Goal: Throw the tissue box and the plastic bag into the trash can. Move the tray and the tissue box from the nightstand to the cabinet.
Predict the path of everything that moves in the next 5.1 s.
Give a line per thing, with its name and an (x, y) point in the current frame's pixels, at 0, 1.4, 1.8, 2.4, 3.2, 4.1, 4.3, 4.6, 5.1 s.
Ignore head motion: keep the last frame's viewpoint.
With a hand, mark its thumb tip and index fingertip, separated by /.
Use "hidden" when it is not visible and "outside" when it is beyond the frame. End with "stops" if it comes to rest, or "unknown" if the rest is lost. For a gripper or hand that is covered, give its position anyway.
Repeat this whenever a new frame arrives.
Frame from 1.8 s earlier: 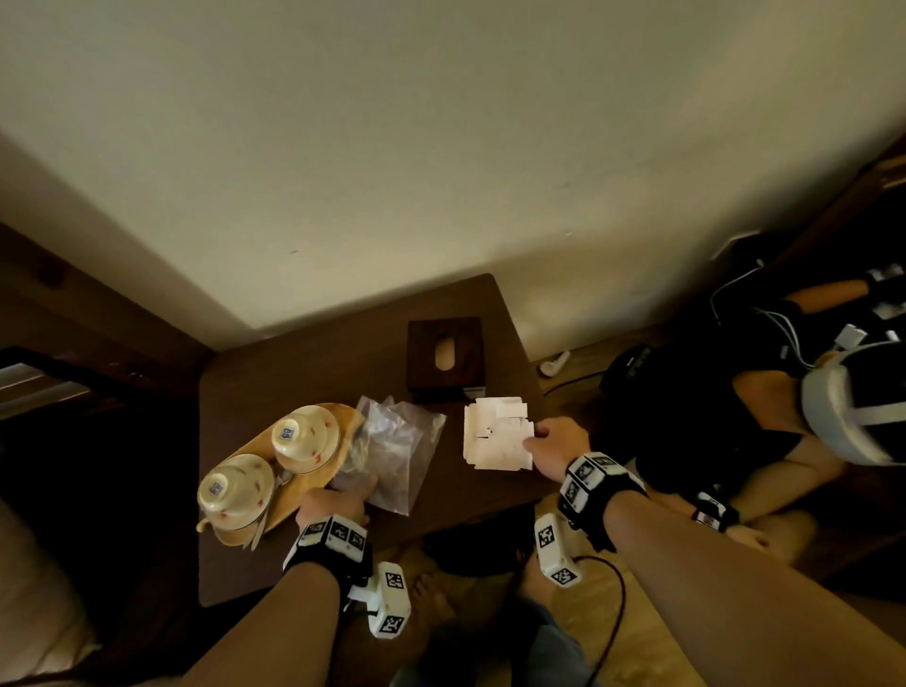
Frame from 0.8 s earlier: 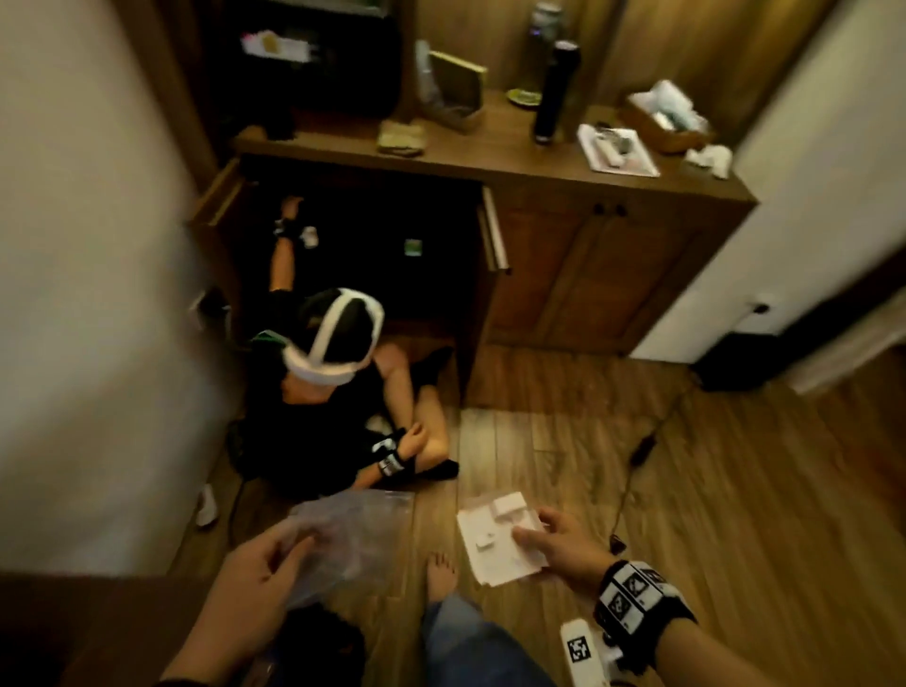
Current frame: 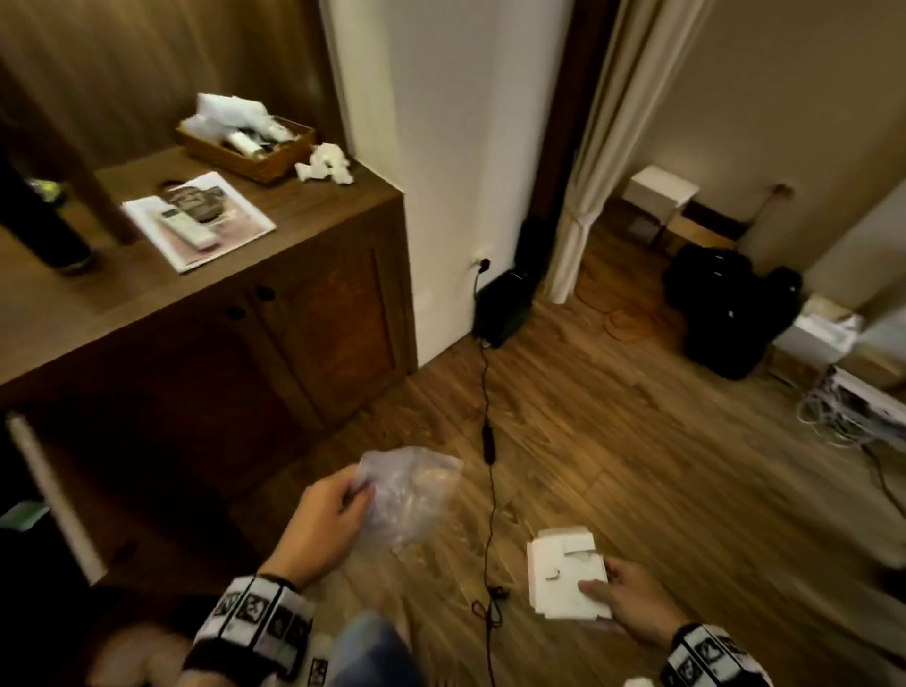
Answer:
flattened white cardboard box: (566, 574) (518, 281) hidden hidden hidden hidden hidden hidden hidden
clear plastic bag: (408, 494) (507, 249) (518, 284) (520, 239) hidden hidden hidden hidden hidden
left hand: (372, 492)/(374, 504) (496, 247)/(497, 249) (515, 287)/(512, 295) (506, 237)/(506, 249) (386, 513)/(388, 530) outside unknown
right hand: (580, 586)/(576, 570) (517, 287)/(517, 293) (583, 307)/(580, 311) (550, 262)/(548, 266) (385, 421)/(394, 415) outside outside unknown

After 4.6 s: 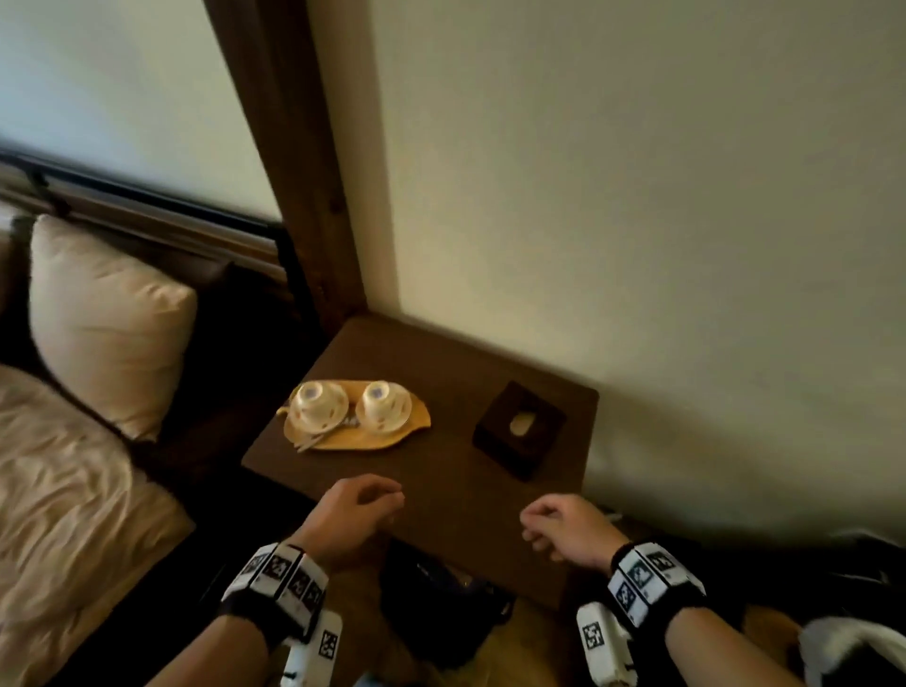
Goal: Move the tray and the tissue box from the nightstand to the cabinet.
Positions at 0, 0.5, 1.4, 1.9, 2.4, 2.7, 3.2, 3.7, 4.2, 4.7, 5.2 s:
leaf-shaped wooden tray with teacups: (355, 416) (355, 416) (355, 416) (355, 416) (353, 416) (350, 409) (349, 409) (377, 389) (548, 387) outside hidden
dark wooden tissue box: (520, 428) (520, 428) (530, 416) (546, 420) (553, 437) (552, 446) (540, 438) (558, 478) (827, 659) outside hidden
left hand: (403, 493)/(404, 492) (512, 391)/(490, 404) (507, 413)/(496, 415) (353, 432)/(354, 450) (343, 439)/(344, 451) (341, 421)/(327, 428) (340, 426)/(326, 419) (362, 399)/(355, 379) (521, 393)/(524, 359) outside outside
right hand: (522, 513)/(522, 518) (536, 422)/(551, 445) (530, 404)/(540, 429) (551, 414)/(553, 437) (561, 430)/(562, 454) (563, 444)/(553, 452) (542, 447)/(534, 443) (556, 486)/(563, 493) outside/(820, 656) outside unknown

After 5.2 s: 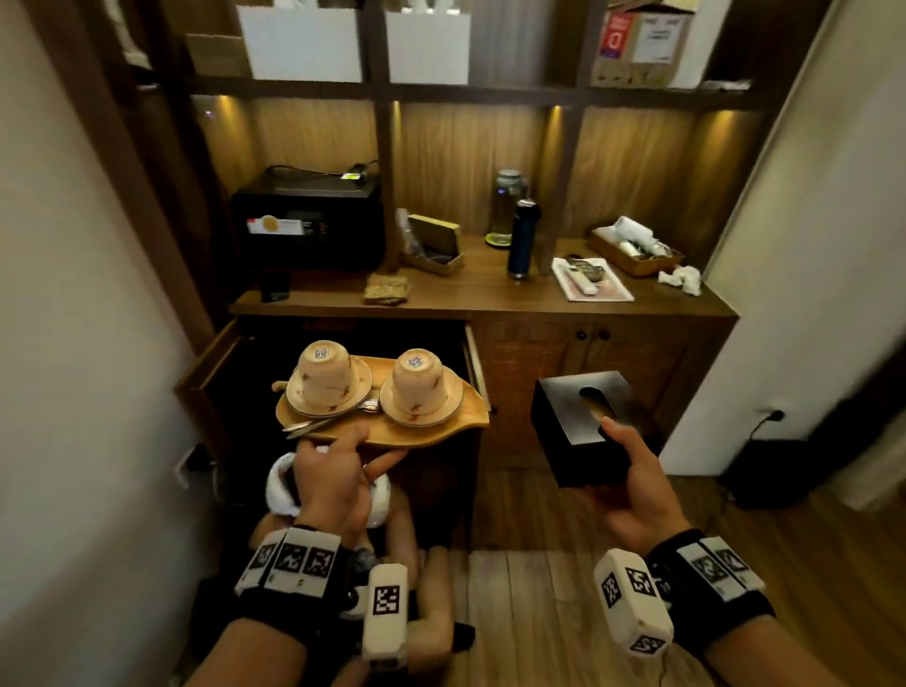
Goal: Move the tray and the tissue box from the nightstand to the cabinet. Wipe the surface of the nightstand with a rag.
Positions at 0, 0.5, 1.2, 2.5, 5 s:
leaf-shaped wooden tray with teacups: (378, 402) (488, 312) (480, 267) (468, 287) (472, 288)
dark wooden tissue box: (593, 425) (650, 329) (578, 273) (547, 273) (538, 248)
brown patterned rag: (385, 289) (385, 289) (385, 289) (385, 289) (400, 265)
left hand: (365, 427)/(346, 414) (488, 323)/(462, 318) (480, 278)/(465, 277) (468, 295)/(452, 300) (398, 257)/(391, 265)
right hand: (600, 425)/(585, 426) (660, 315)/(644, 328) (580, 261)/(573, 286) (541, 269)/(547, 288) (517, 261)/(514, 270)

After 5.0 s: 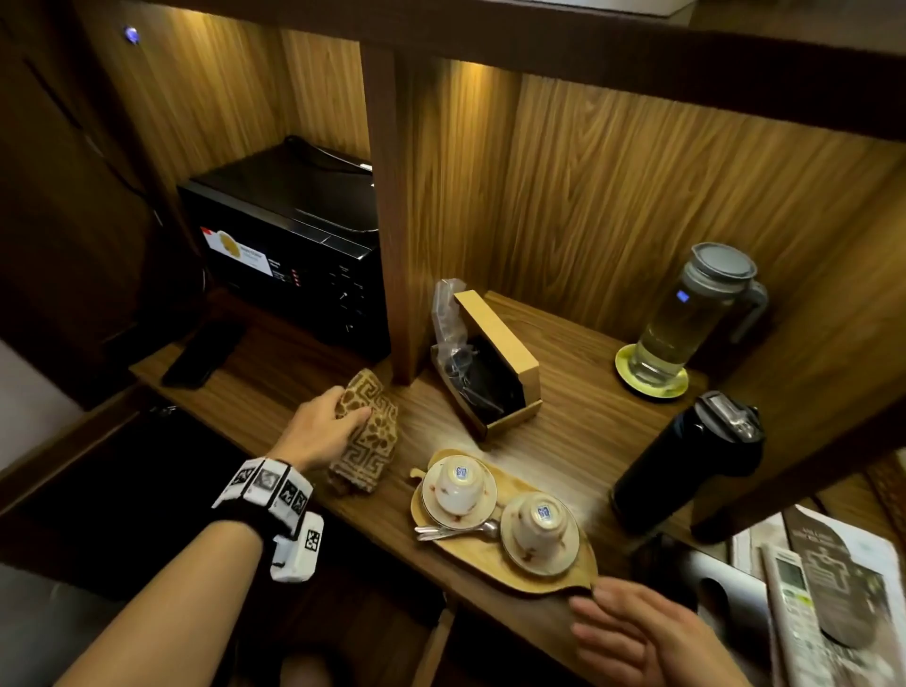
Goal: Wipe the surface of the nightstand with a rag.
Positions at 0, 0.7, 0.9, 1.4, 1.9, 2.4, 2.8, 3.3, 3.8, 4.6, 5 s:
brown patterned rag: (364, 431) outside outside hidden hidden outside outside hidden hidden outside hidden
left hand: (370, 408)/(358, 414) outside unknown
right hand: (614, 613)/(604, 593) outside outside unknown

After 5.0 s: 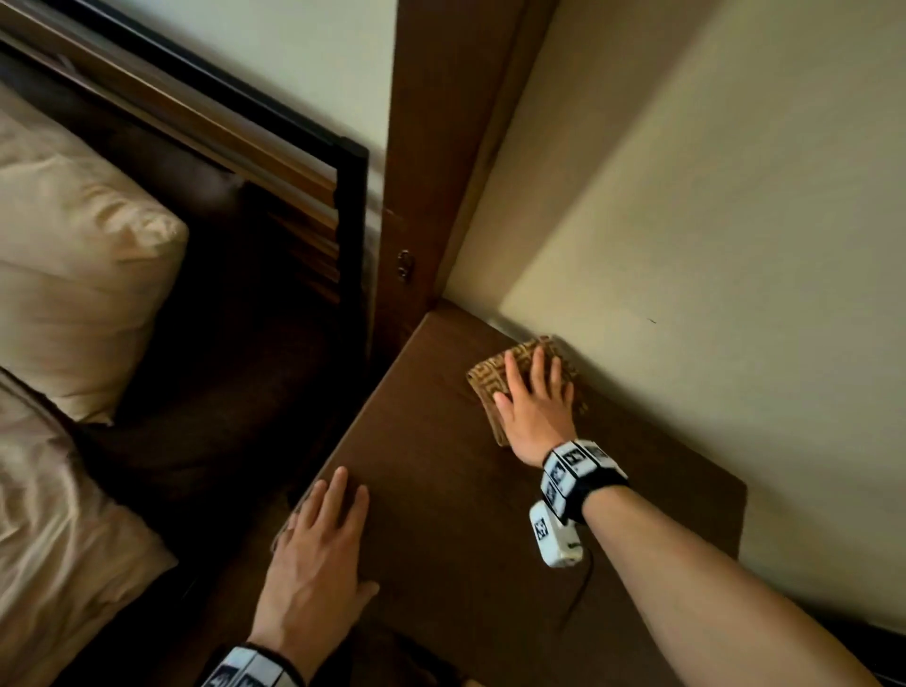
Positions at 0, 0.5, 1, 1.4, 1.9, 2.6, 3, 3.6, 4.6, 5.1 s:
brown patterned rag: (521, 384) (423, 381) (424, 392) (566, 491) (454, 560) (510, 614) outside (678, 509) (399, 403) (311, 524)
left hand: (389, 568)/(365, 465) (380, 569)/(366, 467) (366, 547)/(344, 463) (347, 576)/(332, 483) (328, 582)/(330, 497) (330, 575)/(322, 503) (320, 584)/(313, 514) (328, 579)/(319, 510) (293, 517)/(293, 469) (222, 523)/(227, 483)
right hand: (500, 388)/(512, 352) (415, 414)/(404, 363) (402, 423)/(420, 366) (537, 500)/(570, 461) (416, 624)/(434, 544) (467, 668)/(486, 585) outside (647, 512)/(669, 475) (366, 427)/(388, 377) (275, 594)/(270, 516)

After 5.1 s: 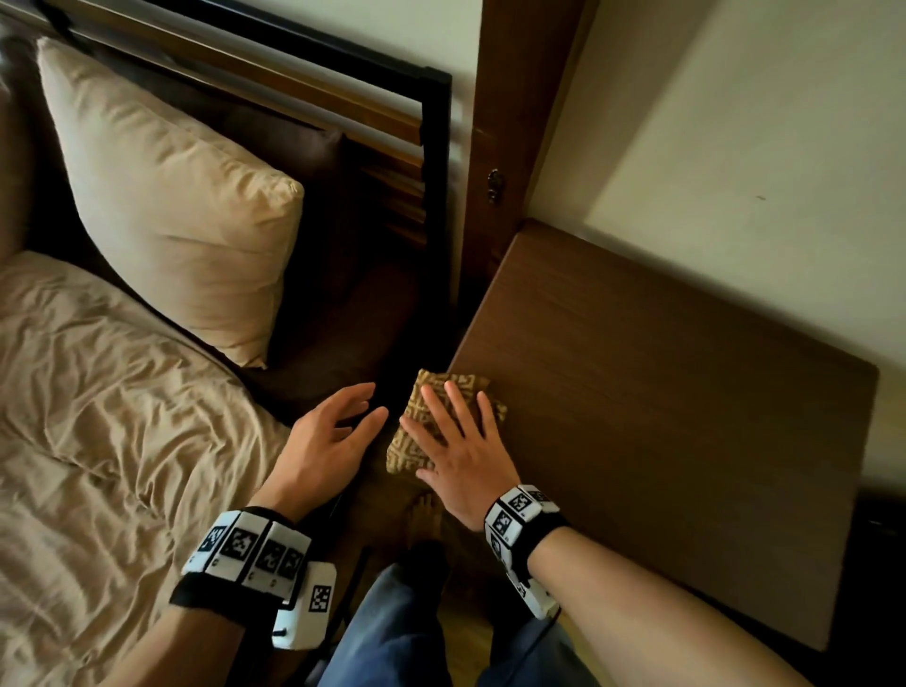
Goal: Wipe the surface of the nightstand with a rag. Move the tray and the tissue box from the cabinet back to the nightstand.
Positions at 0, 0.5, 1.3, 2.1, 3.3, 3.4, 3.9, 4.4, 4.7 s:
brown patterned rag: (442, 421) (609, 507) outside hidden hidden hidden outside hidden hidden
left hand: (384, 410)/(380, 382) (451, 450)/(449, 422) outside/(876, 617) outside unknown
right hand: (423, 475)/(409, 415) (617, 556)/(562, 501) outside/(901, 642) unknown

